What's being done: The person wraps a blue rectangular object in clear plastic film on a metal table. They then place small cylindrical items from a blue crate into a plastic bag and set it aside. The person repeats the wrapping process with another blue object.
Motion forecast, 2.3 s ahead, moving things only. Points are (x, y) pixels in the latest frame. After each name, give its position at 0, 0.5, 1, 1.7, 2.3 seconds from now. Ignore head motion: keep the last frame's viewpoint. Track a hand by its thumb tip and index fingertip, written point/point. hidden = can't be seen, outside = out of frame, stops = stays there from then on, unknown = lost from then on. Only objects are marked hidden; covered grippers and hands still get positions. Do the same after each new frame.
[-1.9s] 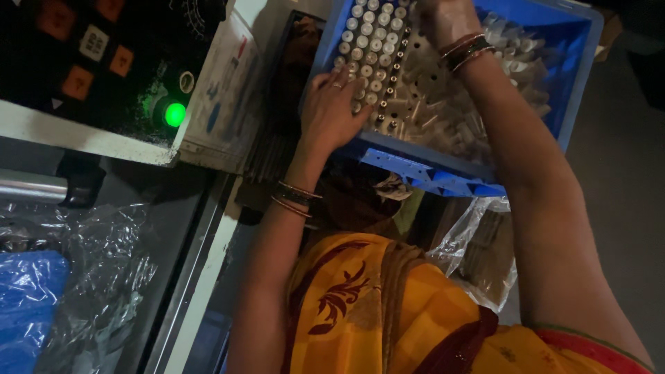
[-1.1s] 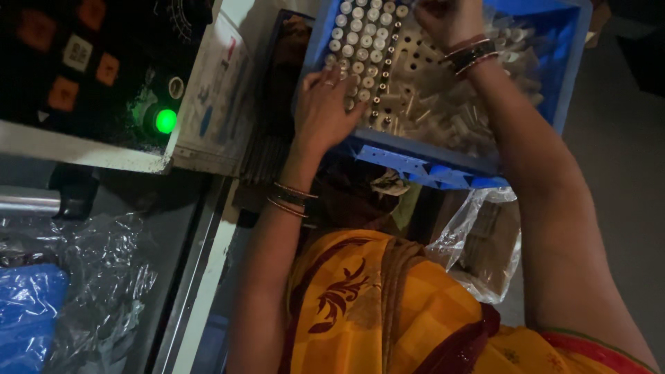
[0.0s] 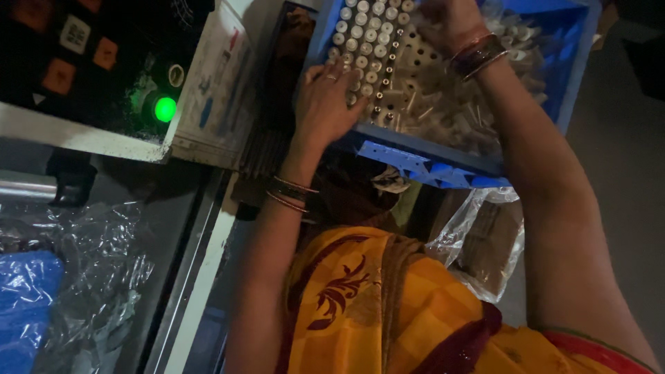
right hand: (415, 33)/(421, 20) (416, 26)/(405, 24) (406, 52)/(412, 23) (403, 44)/(389, 27) (401, 47)/(391, 43)

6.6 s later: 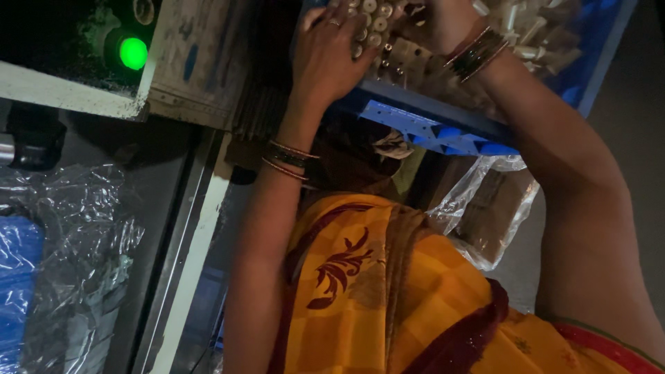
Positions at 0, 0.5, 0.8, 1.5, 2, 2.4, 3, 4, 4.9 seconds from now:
right hand: (401, 29)/(400, 3) (426, 33)/(415, 26) (424, 35)/(413, 33) (406, 69)/(394, 51) (420, 43)/(406, 28) (427, 28)/(412, 14) (399, 39)/(380, 42) (428, 12)/(424, 4) (421, 19)/(422, 7)

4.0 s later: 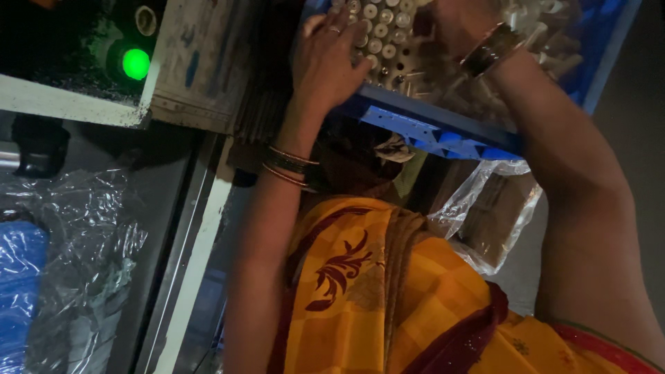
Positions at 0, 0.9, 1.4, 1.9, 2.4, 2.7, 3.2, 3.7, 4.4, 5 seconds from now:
small clear plastic tube: hidden hidden hidden hidden hidden hidden hidden hidden (398, 41) (394, 57)
right hand: (426, 23)/(422, 16) (419, 30)/(420, 19) (413, 26)/(423, 14) (386, 87)/(380, 80) (420, 65)/(421, 70) (425, 61)/(409, 57) (399, 91)/(394, 93) (413, 87)/(416, 96) (397, 71)/(398, 55) (401, 78)/(395, 68)

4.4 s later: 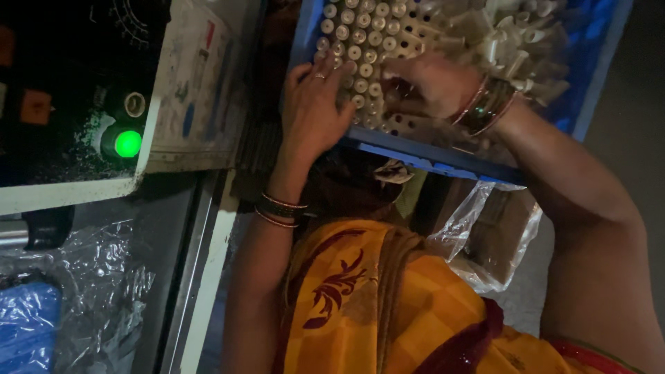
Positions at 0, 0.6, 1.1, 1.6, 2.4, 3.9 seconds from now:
small clear plastic tube: (386, 75) (384, 88) (387, 94) hidden hidden hidden
left hand: (353, 104)/(348, 63) (353, 104)/(347, 64) (353, 98)/(349, 64) (356, 98)/(359, 87) (360, 106)/(352, 71) (327, 151)/(321, 124)
right hand: (387, 104)/(387, 88) (392, 108)/(386, 98) (394, 107)/(392, 100) (393, 93)/(389, 55) (375, 94)/(380, 26) (360, 119)/(363, 77)

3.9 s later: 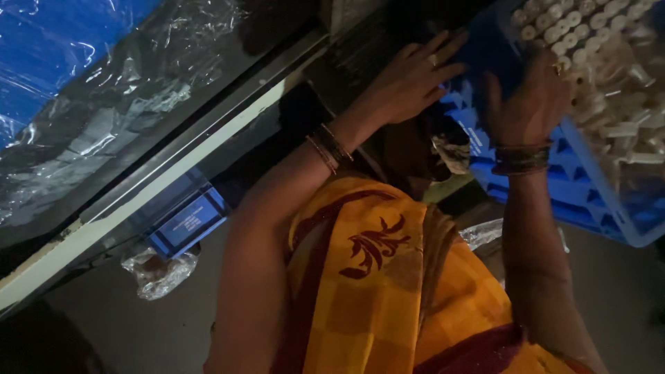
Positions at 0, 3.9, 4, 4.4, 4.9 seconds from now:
left hand: (446, 93)/(465, 64) outside outside outside outside

